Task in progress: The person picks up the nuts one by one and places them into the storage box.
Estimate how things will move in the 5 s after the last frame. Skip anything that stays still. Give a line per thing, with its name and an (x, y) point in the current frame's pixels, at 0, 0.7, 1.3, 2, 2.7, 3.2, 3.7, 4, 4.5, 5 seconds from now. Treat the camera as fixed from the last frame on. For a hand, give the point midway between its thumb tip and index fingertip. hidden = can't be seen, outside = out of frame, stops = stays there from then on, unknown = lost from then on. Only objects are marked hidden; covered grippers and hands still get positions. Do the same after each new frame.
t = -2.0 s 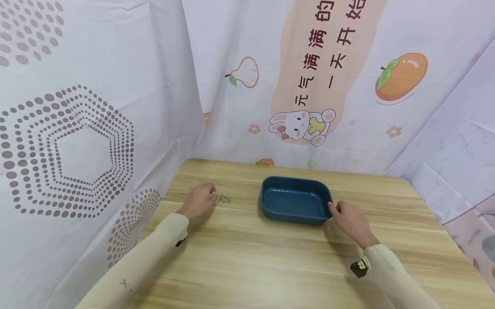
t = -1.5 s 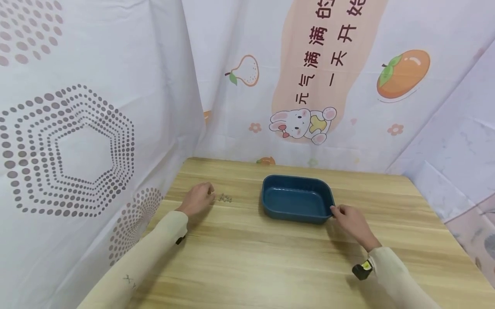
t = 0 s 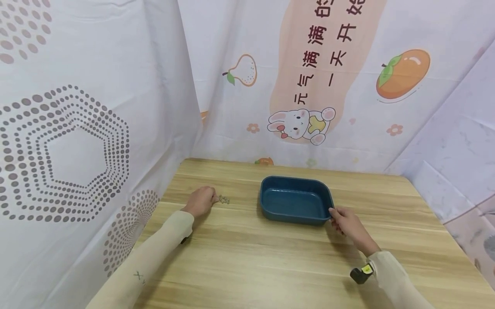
small metal nut: hidden hidden hidden (215, 198) (219, 197) (221, 196) (224, 195) (227, 194) (231, 192) (236, 191)
left hand: (213, 203) (211, 203) (211, 202) (212, 199) (216, 199) (219, 198) (222, 197) (225, 197) (229, 196) (234, 194)

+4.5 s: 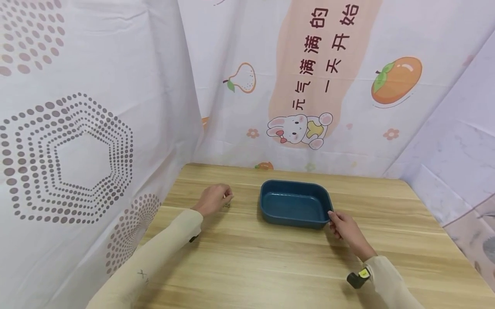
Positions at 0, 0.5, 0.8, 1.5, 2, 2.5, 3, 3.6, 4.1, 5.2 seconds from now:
small metal nut: (231, 196) (236, 194) (239, 194) (248, 194) (254, 195) (258, 196) (262, 198) (264, 199) (264, 200) (311, 215)
left hand: (229, 199) (234, 197) (237, 197) (246, 197) (252, 198) (256, 199) (260, 200) (262, 201) (262, 202) (233, 200)

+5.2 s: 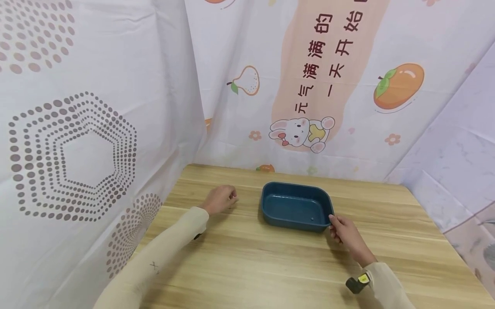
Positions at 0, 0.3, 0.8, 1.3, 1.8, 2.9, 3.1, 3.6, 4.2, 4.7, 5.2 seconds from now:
left hand: (234, 201) (228, 202) (223, 209) (221, 210) (219, 209) (219, 208) (219, 208) (219, 208) (218, 206) (222, 205) (225, 204)

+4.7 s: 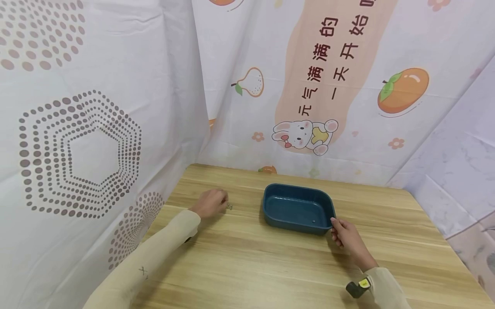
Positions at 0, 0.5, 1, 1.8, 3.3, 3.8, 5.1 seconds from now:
small metal nut: (227, 204) (230, 203) (237, 203) (245, 202) (257, 203) (262, 205) (266, 206)
left hand: (224, 205) (227, 205) (234, 204) (243, 203) (255, 204) (260, 208) (265, 208)

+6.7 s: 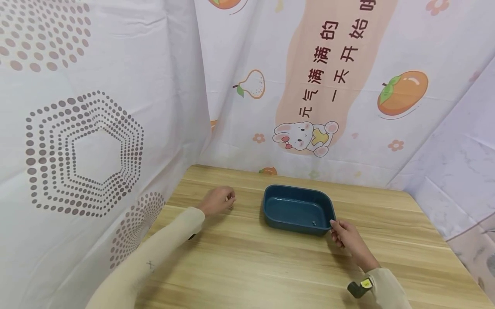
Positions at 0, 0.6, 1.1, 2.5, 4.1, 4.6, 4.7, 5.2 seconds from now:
left hand: (232, 201) (219, 206) (216, 209) (218, 208) (216, 208) (218, 208) stops

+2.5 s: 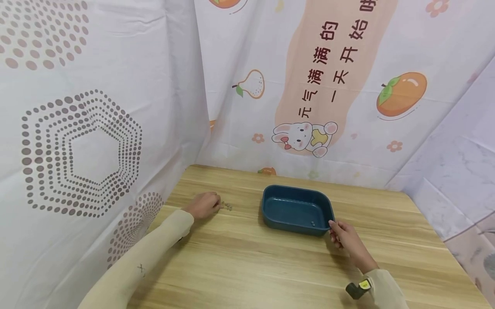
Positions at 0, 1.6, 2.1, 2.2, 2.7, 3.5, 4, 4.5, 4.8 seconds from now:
small metal nut: hidden (219, 206) (220, 206) (220, 205) (223, 204) (230, 204) (233, 203) (239, 203) (242, 203)
left hand: (217, 208) (214, 209) (216, 208) (217, 208) (218, 207) (226, 207) (231, 205) (236, 205) (240, 204)

